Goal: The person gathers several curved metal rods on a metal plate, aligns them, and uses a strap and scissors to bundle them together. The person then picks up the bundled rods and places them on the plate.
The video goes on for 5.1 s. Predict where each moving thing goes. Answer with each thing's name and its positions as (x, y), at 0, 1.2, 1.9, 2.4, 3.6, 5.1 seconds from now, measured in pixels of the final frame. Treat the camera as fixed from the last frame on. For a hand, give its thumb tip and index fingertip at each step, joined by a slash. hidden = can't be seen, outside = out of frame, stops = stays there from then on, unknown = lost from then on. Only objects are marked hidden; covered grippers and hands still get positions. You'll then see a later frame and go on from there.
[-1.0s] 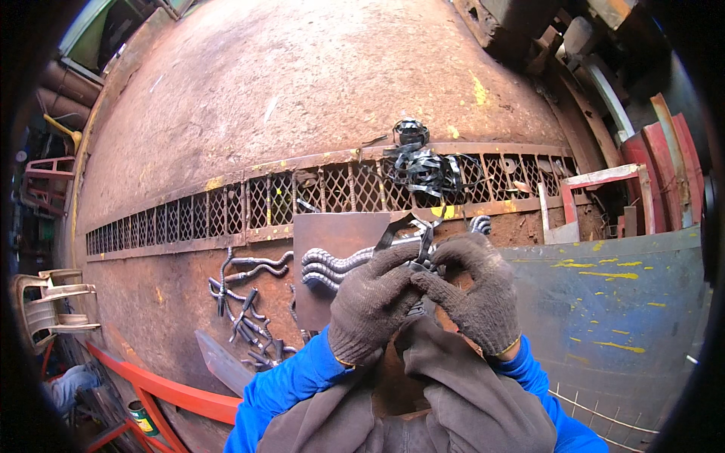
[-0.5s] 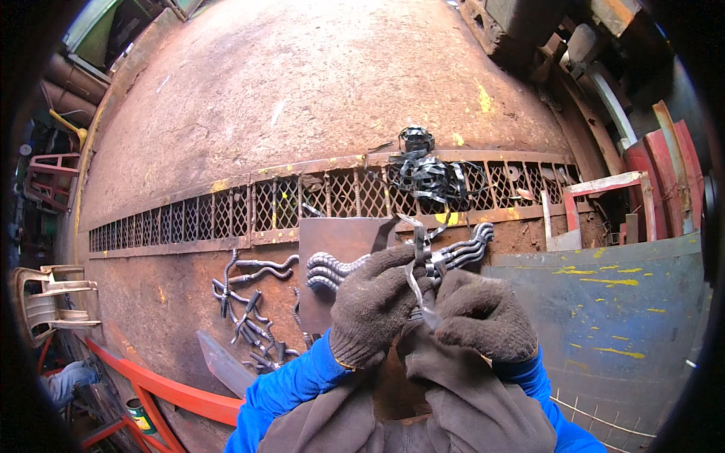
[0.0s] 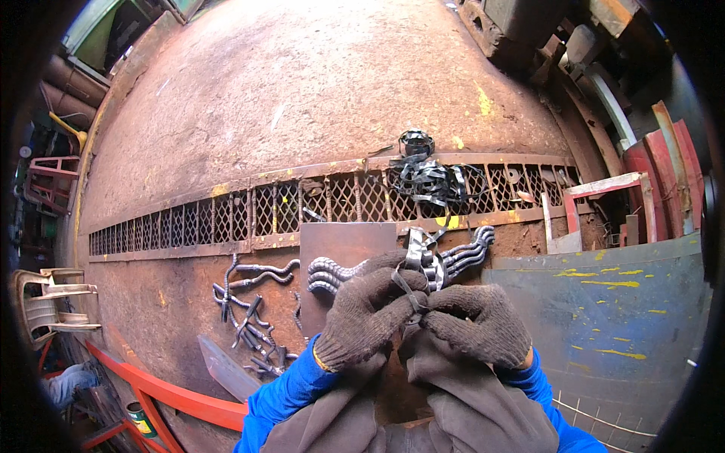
shiny black strap: (417, 263) (393, 261) (415, 268) (416, 273) (399, 257) (405, 259)
left hand: (413, 298)/(416, 283) (395, 272)/(381, 260) (405, 292)/(411, 272) (411, 288)/(414, 268) (386, 263)/(388, 255) (405, 275)/(400, 262)
right hand: (431, 320)/(426, 310) (434, 271)/(427, 260) (435, 269)/(436, 253) (422, 282)/(426, 263) (406, 298)/(399, 282) (412, 282)/(415, 269)

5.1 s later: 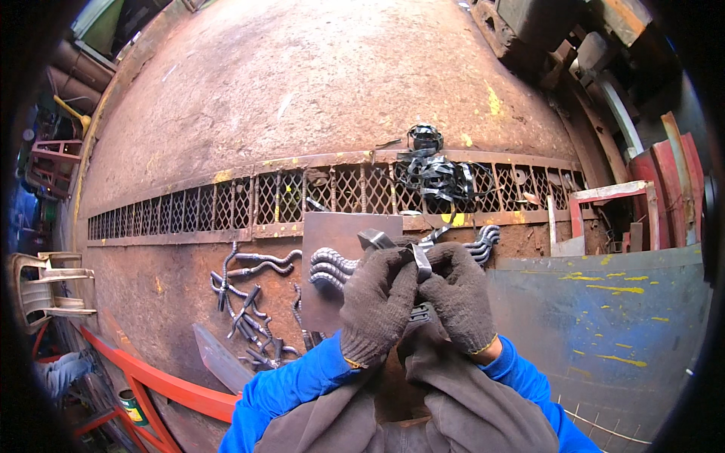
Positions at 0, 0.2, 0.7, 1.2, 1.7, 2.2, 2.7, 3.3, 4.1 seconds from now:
shiny black strap: (412, 253) (413, 254) (411, 256) (400, 252) (406, 255) (395, 264) (405, 259) (402, 254) (395, 257)
left hand: (412, 270)/(407, 256) (411, 271)/(405, 256) (407, 268)/(404, 254) (393, 260)/(389, 245) (393, 254)/(393, 242) (376, 249)/(383, 236) (403, 262)/(398, 239) (413, 268)/(405, 236) (398, 255)/(397, 239)
right hand: (419, 277)/(421, 263) (414, 287)/(416, 263) (422, 280)/(411, 268) (398, 291)/(394, 280) (417, 271)/(406, 267) (405, 284)/(401, 273) (415, 274)/(412, 257) (428, 269)/(420, 254) (418, 271)/(417, 257)

